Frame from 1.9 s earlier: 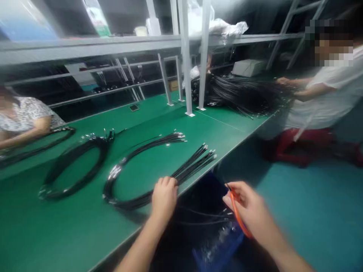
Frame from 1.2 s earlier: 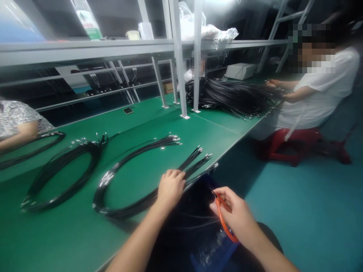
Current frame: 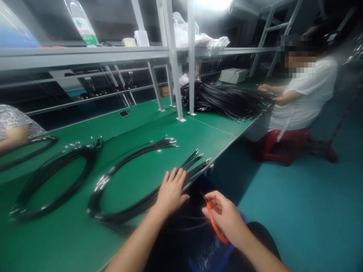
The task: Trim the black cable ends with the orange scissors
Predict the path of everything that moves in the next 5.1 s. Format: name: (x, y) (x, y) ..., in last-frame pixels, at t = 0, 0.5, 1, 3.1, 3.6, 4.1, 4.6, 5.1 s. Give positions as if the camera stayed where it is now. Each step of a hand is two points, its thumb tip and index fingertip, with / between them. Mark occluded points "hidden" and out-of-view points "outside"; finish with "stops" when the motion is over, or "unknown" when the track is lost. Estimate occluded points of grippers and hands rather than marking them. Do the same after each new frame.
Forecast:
orange scissors: (213, 221) (231, 211) (239, 197) (225, 210) (234, 219) (244, 229) (226, 203) (226, 204)
black cable with stripped ends: hidden (195, 179) (220, 185) (212, 203) (212, 200) (212, 196) (213, 193) (215, 194)
left hand: (238, 195)/(237, 173) (241, 185)/(243, 187) (270, 195)/(270, 196) (262, 199)/(263, 202) (268, 207)/(270, 210) (268, 204)/(266, 207) (264, 195)/(261, 200) (267, 196)/(266, 198)
right hand: (255, 210)/(255, 203) (269, 195)/(272, 188) (279, 191)/(283, 186) (265, 197)/(270, 189) unknown

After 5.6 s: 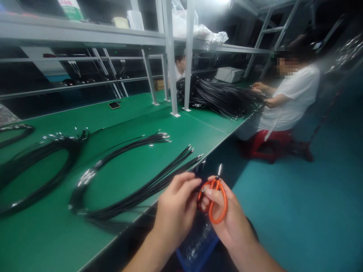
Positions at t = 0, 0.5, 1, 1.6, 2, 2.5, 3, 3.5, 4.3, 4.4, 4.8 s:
orange scissors: (217, 198) (216, 191) (218, 187) (214, 197) (218, 198) (217, 217) (215, 215) (217, 224) (228, 205) (227, 200) (222, 196)
black cable with stripped ends: (202, 190) (199, 186) (201, 183) (201, 187) (193, 183) (196, 181) (199, 181) (196, 184) (203, 184) (207, 185) (208, 187)
left hand: (244, 192)/(253, 185) (250, 195)/(250, 199) (251, 196)/(249, 201) (253, 198)/(252, 201) (246, 191)/(247, 194) (245, 190)/(247, 192) (247, 191)/(249, 195) (245, 192)/(246, 195) (249, 194)/(249, 197) (252, 195)/(251, 200) (252, 196)/(251, 205)
right hand: (258, 188)/(261, 181) (256, 184)/(261, 177) (254, 182)/(262, 174) (254, 193)/(257, 184) (262, 199)/(265, 186) (244, 214)/(246, 208) (241, 209)/(247, 207) (246, 221)/(249, 214) (258, 199)/(264, 190) (261, 194)/(267, 184) (257, 189)/(265, 182)

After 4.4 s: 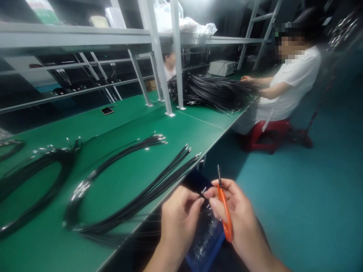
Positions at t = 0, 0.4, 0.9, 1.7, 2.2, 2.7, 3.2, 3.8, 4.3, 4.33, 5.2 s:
orange scissors: (225, 208) (219, 204) (220, 208) (224, 222) (211, 214) (229, 193) (235, 190) (227, 192) (221, 195) (220, 195) (215, 200)
black cable with stripped ends: (202, 193) (204, 196) (202, 196) (194, 199) (204, 222) hidden hidden hidden hidden hidden hidden
black cable with stripped ends: hidden hidden hidden hidden hidden (170, 186) (217, 184) (212, 191) (207, 192) stops
left hand: (251, 199)/(250, 205) (252, 200)/(251, 210) (251, 201)/(248, 207) (248, 204)/(242, 208) (250, 210)/(252, 212) (221, 188)/(222, 187) (266, 194)/(264, 199) (262, 199)/(264, 205) (258, 198)/(257, 204) (257, 199)/(256, 205) (255, 195)/(254, 197)
right hand: (260, 198)/(266, 186) (255, 193)/(264, 183) (255, 200)/(261, 186) (257, 223)/(255, 218) (253, 200)/(254, 192) (268, 180)/(272, 176) (275, 185)/(279, 177) (268, 188)/(271, 179) (261, 187)/(269, 179) (260, 187)/(268, 180) (255, 193)/(263, 183)

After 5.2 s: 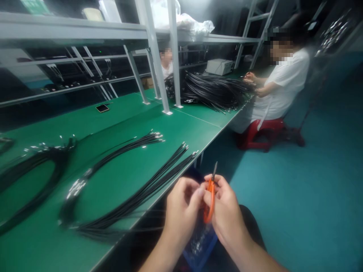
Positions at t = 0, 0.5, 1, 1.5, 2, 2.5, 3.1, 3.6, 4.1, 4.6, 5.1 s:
orange scissors: (211, 196) (212, 197) (214, 198) (212, 197) (211, 195) (210, 192) (217, 193) (205, 198) (213, 224) (211, 222) (215, 230)
black cable with stripped ends: (203, 190) (197, 193) (197, 195) (195, 193) (194, 191) (196, 190) (191, 188) (193, 189) (184, 184) (190, 187) (187, 187)
left hand: (251, 190)/(249, 193) (248, 187)/(249, 190) (249, 188)/(247, 193) (242, 184)/(244, 190) (239, 186)/(242, 183) (245, 193)/(248, 195) (245, 193)/(244, 200) (247, 195)/(246, 201) (238, 189)/(238, 191) (242, 192)/(242, 194) (239, 191)/(239, 191)
right hand: (250, 189)/(259, 180) (253, 189)/(256, 180) (252, 188)/(255, 179) (253, 187)/(255, 178) (253, 185)/(255, 176) (251, 185)/(255, 175) (255, 184)/(261, 173) (253, 193)/(255, 182) (244, 220)/(244, 212) (240, 212)/(243, 207) (243, 222)/(246, 217)

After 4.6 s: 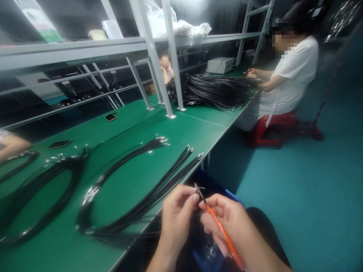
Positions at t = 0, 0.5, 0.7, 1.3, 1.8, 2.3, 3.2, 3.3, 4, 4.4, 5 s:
orange scissors: (220, 226) (225, 234) (223, 230) (225, 235) (221, 207) (218, 218) (228, 218) (227, 220) (208, 215) (229, 194) (231, 198)
black cable with stripped ends: (198, 192) (195, 191) (198, 193) (199, 190) (206, 197) (197, 193) (195, 199) (195, 198) hidden hidden hidden
black cable with stripped ends: hidden hidden hidden hidden hidden hidden hidden hidden (174, 196) (211, 176) (216, 195)
left hand: (249, 196)/(249, 197) (246, 194)/(246, 195) (247, 196)/(249, 200) (248, 195)/(250, 196) (255, 200)/(257, 206) (248, 195)/(248, 200) (245, 199)/(246, 204) (244, 199)/(245, 203) (224, 197)/(227, 193) (257, 185)/(258, 179) (269, 201)/(270, 202)
right hand: (248, 216)/(251, 211) (252, 226)/(255, 221) (251, 222)/(253, 216) (258, 223)/(260, 216) (256, 194)/(263, 184) (258, 210)/(258, 194) (259, 218)/(254, 213) (258, 221)/(256, 215) (254, 199)/(256, 195) (267, 182)/(271, 178) (267, 187)/(274, 178)

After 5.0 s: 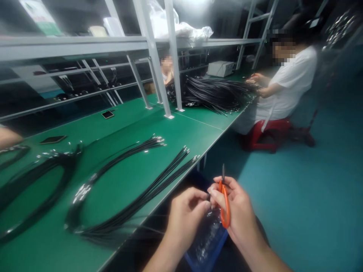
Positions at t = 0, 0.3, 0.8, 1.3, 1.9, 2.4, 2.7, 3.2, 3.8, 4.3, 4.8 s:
orange scissors: (224, 200) (221, 202) (217, 204) (214, 210) (214, 211) (214, 212) (213, 212) (212, 209) (209, 200) (204, 206) (208, 209)
black cable with stripped ends: (209, 196) (205, 199) (202, 198) (198, 203) (197, 204) (196, 205) (198, 207) (195, 202) (193, 198) (190, 196) (181, 193)
left hand: (261, 204)/(262, 205) (257, 206)/(257, 209) (252, 206)/(254, 208) (250, 200)/(248, 206) (248, 197)/(247, 201) (246, 196)/(245, 203) (247, 199)/(246, 203) (236, 198)/(244, 195) (245, 200)/(246, 209) (243, 199)/(241, 207) (235, 197)/(235, 199)
right hand: (261, 190)/(268, 182) (258, 192)/(263, 183) (256, 197)/(260, 190) (253, 202)/(257, 191) (252, 201)/(255, 190) (251, 201)/(255, 190) (252, 200)/(256, 190) (250, 196)/(256, 187) (245, 189)/(254, 180) (244, 194)/(249, 186) (250, 209)/(252, 192)

